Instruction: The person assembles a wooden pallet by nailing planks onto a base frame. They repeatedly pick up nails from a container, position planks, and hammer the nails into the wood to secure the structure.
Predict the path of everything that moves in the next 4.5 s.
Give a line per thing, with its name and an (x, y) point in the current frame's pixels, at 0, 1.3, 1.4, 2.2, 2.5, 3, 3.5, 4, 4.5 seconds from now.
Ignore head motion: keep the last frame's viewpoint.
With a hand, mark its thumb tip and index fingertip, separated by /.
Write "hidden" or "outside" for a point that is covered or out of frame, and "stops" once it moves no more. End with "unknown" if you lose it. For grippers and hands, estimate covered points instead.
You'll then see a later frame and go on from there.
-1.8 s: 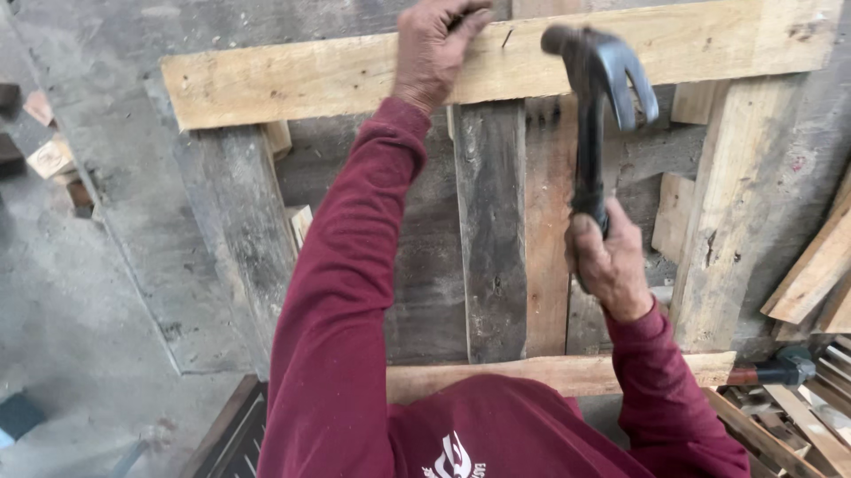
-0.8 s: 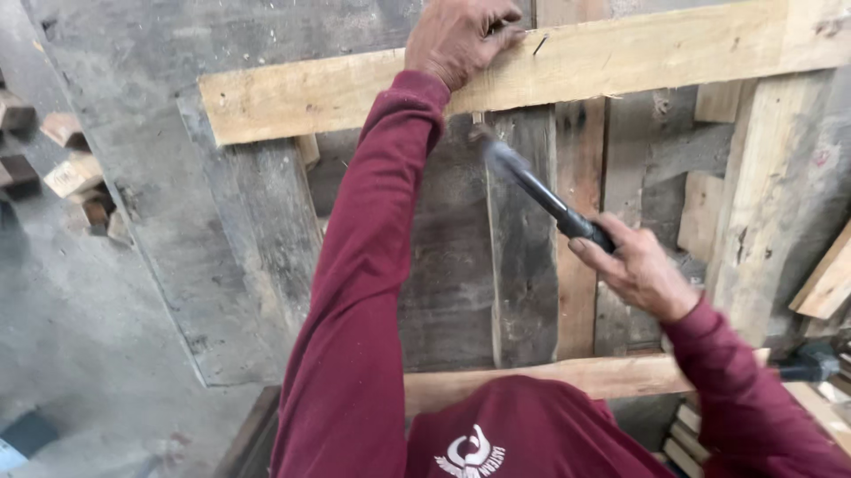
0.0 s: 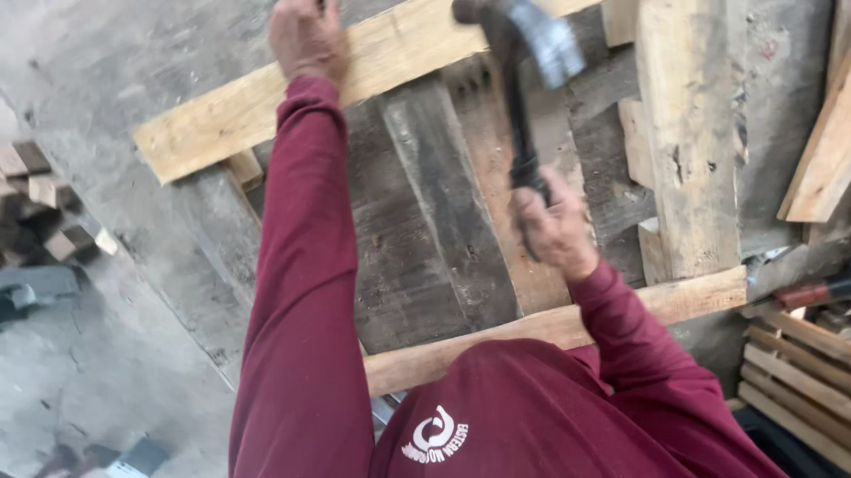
claw hammer with black grip: (520, 119) (709, 104) (514, 84) (501, 114) (479, 202) (563, 310) (676, 232) (676, 218) (668, 254)
bunch of nails: hidden hidden hidden hidden outside (514, 224) (614, 262) (658, 256) (606, 294)
left hand: outside/(316, 7) outside/(344, 11) outside/(336, 11) outside/(315, 14) outside (501, 205)/(518, 199) (617, 247)/(620, 245) (669, 241)/(661, 232) (589, 286)/(599, 291)
right hand: (522, 189)/(519, 183) (526, 130)/(517, 135) (493, 149)/(492, 158) (487, 178)/(490, 178) (511, 270)/(511, 254) (603, 374)/(611, 360) (761, 299)/(779, 272) (760, 271)/(770, 239) (727, 325)/(728, 293)

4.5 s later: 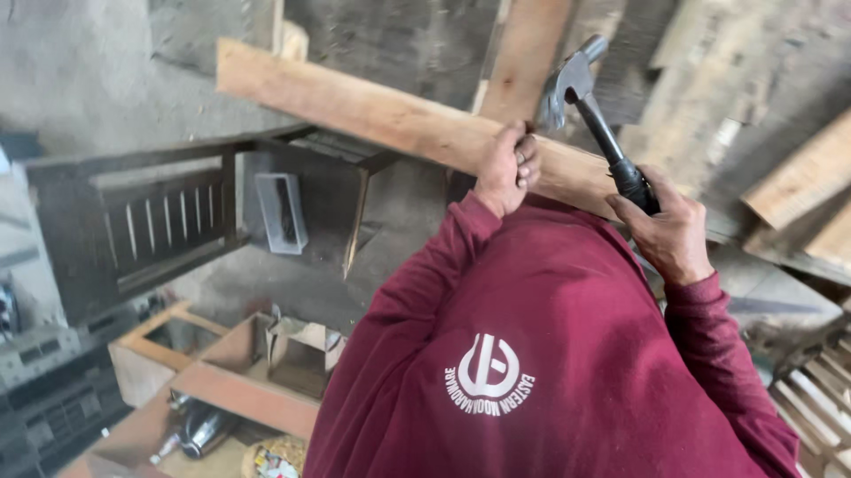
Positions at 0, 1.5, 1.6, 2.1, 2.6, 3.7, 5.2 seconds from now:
claw hammer with black grip: (605, 139) (436, 157) (417, 147) (367, 144) (332, 201) stops
tan plank with split end: (832, 236) (832, 236) (832, 236) (832, 236) (832, 236) (808, 71) (482, 93)
bunch of nails: (527, 139) hidden hidden hidden (546, 153) hidden hidden
left hand: (516, 121)/(523, 131) (405, 157)/(400, 148) (390, 146)/(387, 136) (358, 124)/(366, 144) (552, 140)/(548, 155) (805, 79)/(784, 78) (555, 142)/(562, 66)
right hand: (611, 199)/(631, 167) (435, 169)/(442, 137) (421, 163)/(426, 127) (377, 142)/(378, 106) (552, 161)/(568, 122) (830, 154)/(814, 123) (574, 126)/(609, 82)

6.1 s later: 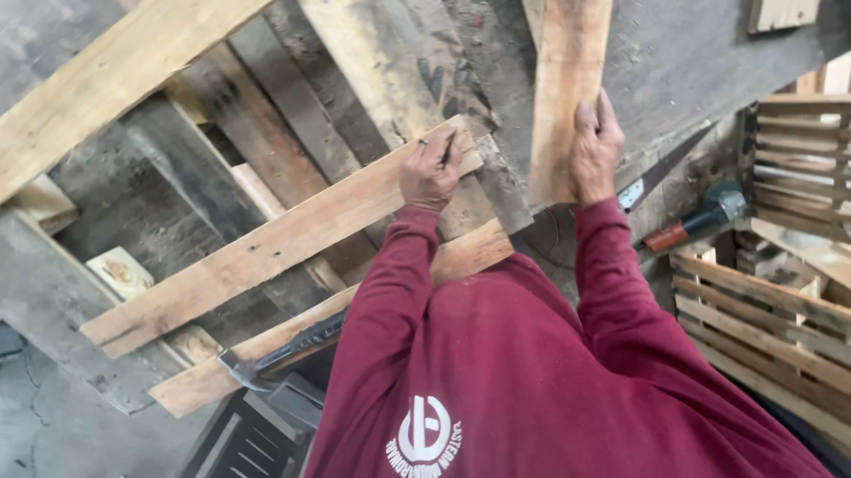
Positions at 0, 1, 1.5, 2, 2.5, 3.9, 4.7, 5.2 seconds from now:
tan plank with split end: (286, 239) (264, 250) stops
reddish plank with dark knot: (569, 86) (145, 161) (187, 162) (163, 154) (199, 148) (179, 142) stops
left hand: (458, 141)/(451, 132) (271, 133)/(263, 139) (306, 120)/(245, 52) (288, 112)/(251, 93) (261, 116)/(297, 140) (269, 122)/(288, 129) (493, 95)/(501, 92) (604, 17)/(611, 15)
right hand: (581, 111)/(593, 89) (385, 91)/(388, 60) (370, 40)/(372, 30) (365, 54)/(364, 40) (368, 54)/(365, 41) (387, 48)/(389, 37) outside outside

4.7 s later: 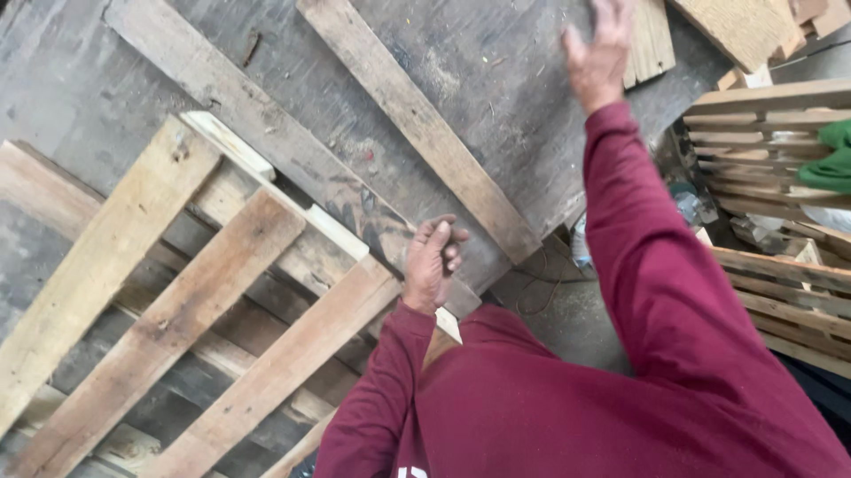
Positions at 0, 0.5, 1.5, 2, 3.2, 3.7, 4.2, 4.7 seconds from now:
pale whitish plank: (738, 27) (720, 6) (323, 299) (284, 451) (296, 414) (318, 385) (302, 388) (253, 437)
left hand: (441, 226)/(448, 219) (517, 130)/(523, 122) (337, 320)/(342, 308) (294, 458)/(313, 456) (312, 439)/(261, 422) (362, 385)/(312, 357) (362, 415)/(311, 384) outside
right hand: (568, 28)/outside outside (407, 277)/(395, 241) (368, 420)/(318, 406) (334, 415)/(315, 397) (440, 295)/(444, 285) (427, 304)/(426, 291) (313, 346)/(278, 342)

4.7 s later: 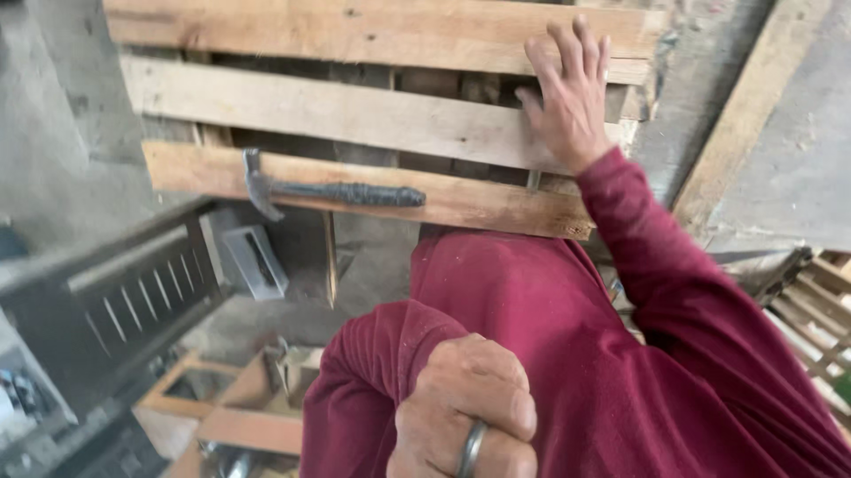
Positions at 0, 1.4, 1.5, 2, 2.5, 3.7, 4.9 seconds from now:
tan plank with split end: (379, 32) (388, 28) (391, 31) (371, 39) (356, 60) (380, 50) (386, 41)
left hand: outside/(520, 472) (359, 29)/outside (348, 20)/outside (344, 71)/(322, 46) (393, 90)/outside (538, 110)/(547, 16) (518, 16)/outside
right hand: (526, 86)/(535, 37) (474, 44)/outside (465, 48)/outside (454, 84)/(463, 69) (556, 82)/(572, 83) (583, 83)/(586, 77) outside

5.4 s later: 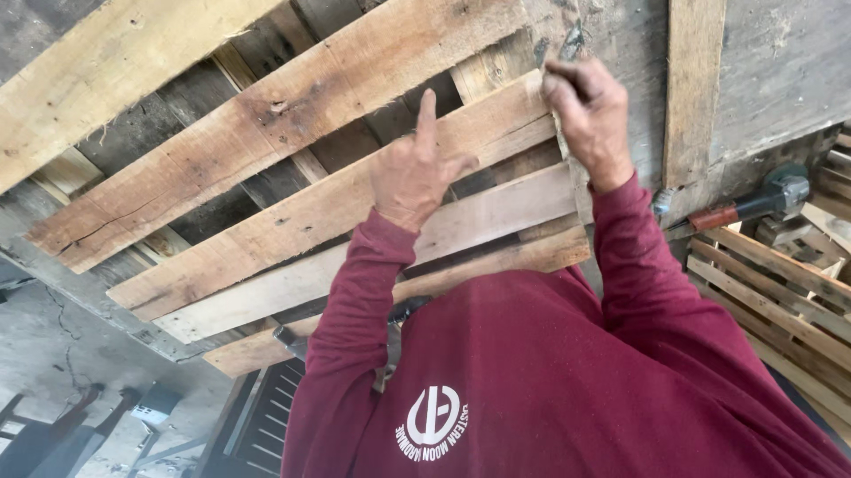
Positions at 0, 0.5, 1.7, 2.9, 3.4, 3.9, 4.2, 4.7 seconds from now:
tan plank with split end: (339, 202) (342, 204) (345, 192) (345, 192) (356, 189) (341, 190) (344, 199) (353, 200)
pale whitish plank: (362, 258) (362, 258) (382, 264) (429, 291) (425, 309) stops
left hand: (475, 165)/(426, 95) (489, 169)/(456, 102) (493, 217)/(466, 172) (477, 247)/(440, 199) (427, 199)/(373, 152) (396, 204)/(355, 154) (520, 171)/(485, 114) (538, 148)/(500, 80)
right hand: (551, 81)/(549, 68) (545, 104)/(550, 92) (576, 155)/(575, 143) (582, 166)/(583, 157) (578, 125)/(580, 119) (565, 117)/(566, 115) (562, 118)/(564, 115) (568, 126)/(569, 119)

